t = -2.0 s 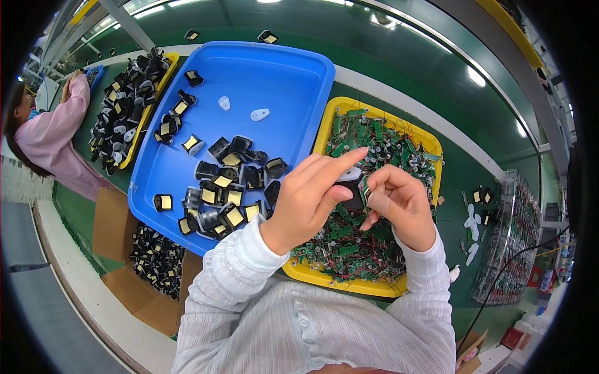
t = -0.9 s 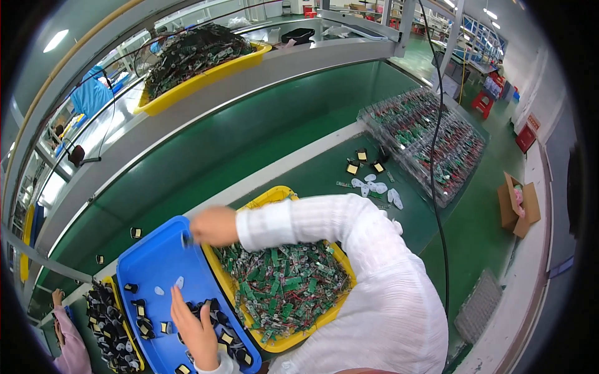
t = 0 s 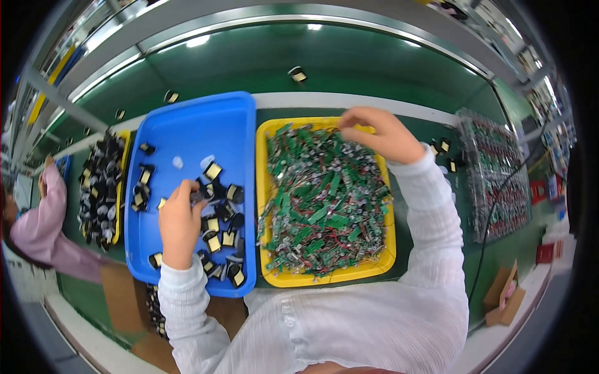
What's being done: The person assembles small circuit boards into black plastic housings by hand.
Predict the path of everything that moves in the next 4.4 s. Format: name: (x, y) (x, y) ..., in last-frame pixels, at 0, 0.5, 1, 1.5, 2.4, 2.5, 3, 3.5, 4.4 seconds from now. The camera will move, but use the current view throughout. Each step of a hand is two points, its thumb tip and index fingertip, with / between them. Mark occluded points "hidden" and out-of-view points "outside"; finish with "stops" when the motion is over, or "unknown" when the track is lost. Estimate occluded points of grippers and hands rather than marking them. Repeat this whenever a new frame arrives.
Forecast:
black plastic housing with yellow label: (197, 195) (242, 171) (252, 191) (265, 184) (274, 183) (276, 183) (288, 182) stops
small green circuit board with wires: hidden hidden hidden (311, 193) (293, 183) (293, 186) (299, 187) (298, 194) (300, 193)
left hand: (206, 201)/(197, 190) (255, 169)/(246, 168) (266, 190)/(257, 184) (268, 189)/(265, 178) (277, 191)/(274, 177) (275, 192)/(275, 176) (290, 201)/(284, 182) (294, 205)/(285, 191) (285, 199)/(283, 182)
right hand: (346, 133)/(346, 127) (333, 181)/(333, 173) (326, 197)/(323, 190) (321, 197)/(315, 187) (300, 183)/(290, 178) (298, 185)/(289, 177) (300, 187)/(298, 185) (299, 195)/(303, 191) (297, 199)/(295, 192)

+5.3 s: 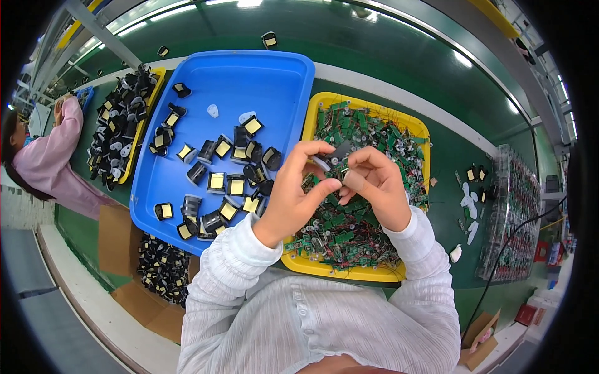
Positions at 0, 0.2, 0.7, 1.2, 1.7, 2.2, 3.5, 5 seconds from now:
black plastic housing with yellow label: (335, 157) (321, 164) (332, 171) (331, 172) (330, 168) (333, 166) (360, 63) (295, 35)
black plastic housing with yellow label: (252, 125) (252, 125) (252, 125) (252, 125) (252, 125) (252, 125) (257, 121) (287, 143)
left hand: (331, 172)/(328, 150) (321, 165)/(325, 142) (331, 172)/(332, 152) (332, 174)/(335, 152) (338, 178)/(337, 144) (333, 178)/(339, 140) (256, 131)/(252, 126) (271, 123)/(285, 144)
right hand: (347, 177)/(346, 165) (348, 187)/(347, 173) (353, 175)/(358, 167) (352, 177)/(358, 170) (347, 183)/(346, 176) (345, 188)/(347, 180) (368, 85)/(367, 74) (336, 175)/(338, 169)

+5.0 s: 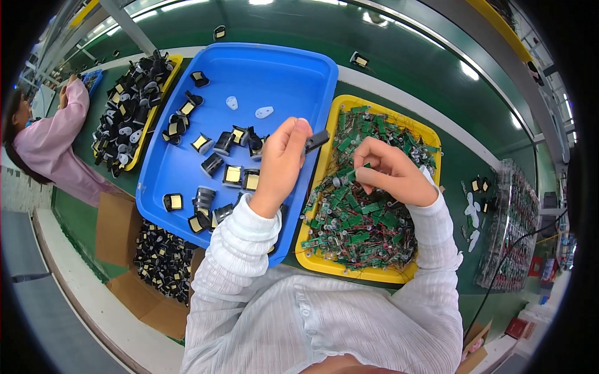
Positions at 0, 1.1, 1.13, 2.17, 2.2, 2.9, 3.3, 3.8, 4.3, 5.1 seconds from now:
black plastic housing with yellow label: (315, 141) (336, 158) (336, 156) (340, 149) (346, 146) (356, 156) (360, 162) (363, 162) (357, 160) (361, 154)
small green circuit board with wires: (350, 175) (357, 168) (356, 167) (353, 157) (352, 158) (355, 164) (355, 168) (356, 170) (350, 166) (352, 165)
left hand: (299, 119)/(309, 142) (344, 156)/(341, 149) (344, 155)/(341, 148) (336, 159)/(335, 144) (338, 162)/(337, 147) (345, 168)/(343, 149) (349, 174)/(347, 155) (349, 178)/(350, 163) (344, 164)/(348, 150) (347, 171)/(347, 143)
right hand: (359, 176)/(360, 170) (370, 165)/(352, 162) (367, 170)/(350, 164) (360, 153)/(354, 158) (358, 155)/(353, 159) (359, 165)/(356, 166) (358, 171)/(359, 171) (357, 171)/(356, 173) (351, 169)/(348, 174) (355, 174)/(352, 166)

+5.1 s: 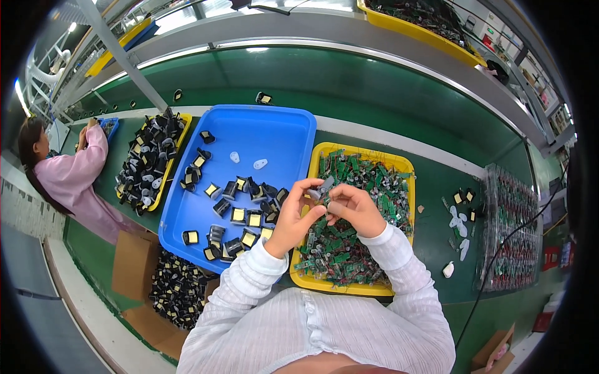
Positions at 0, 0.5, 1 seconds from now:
left hand: (322, 204)/(320, 182) (316, 193)/(324, 182) (313, 191)/(321, 182)

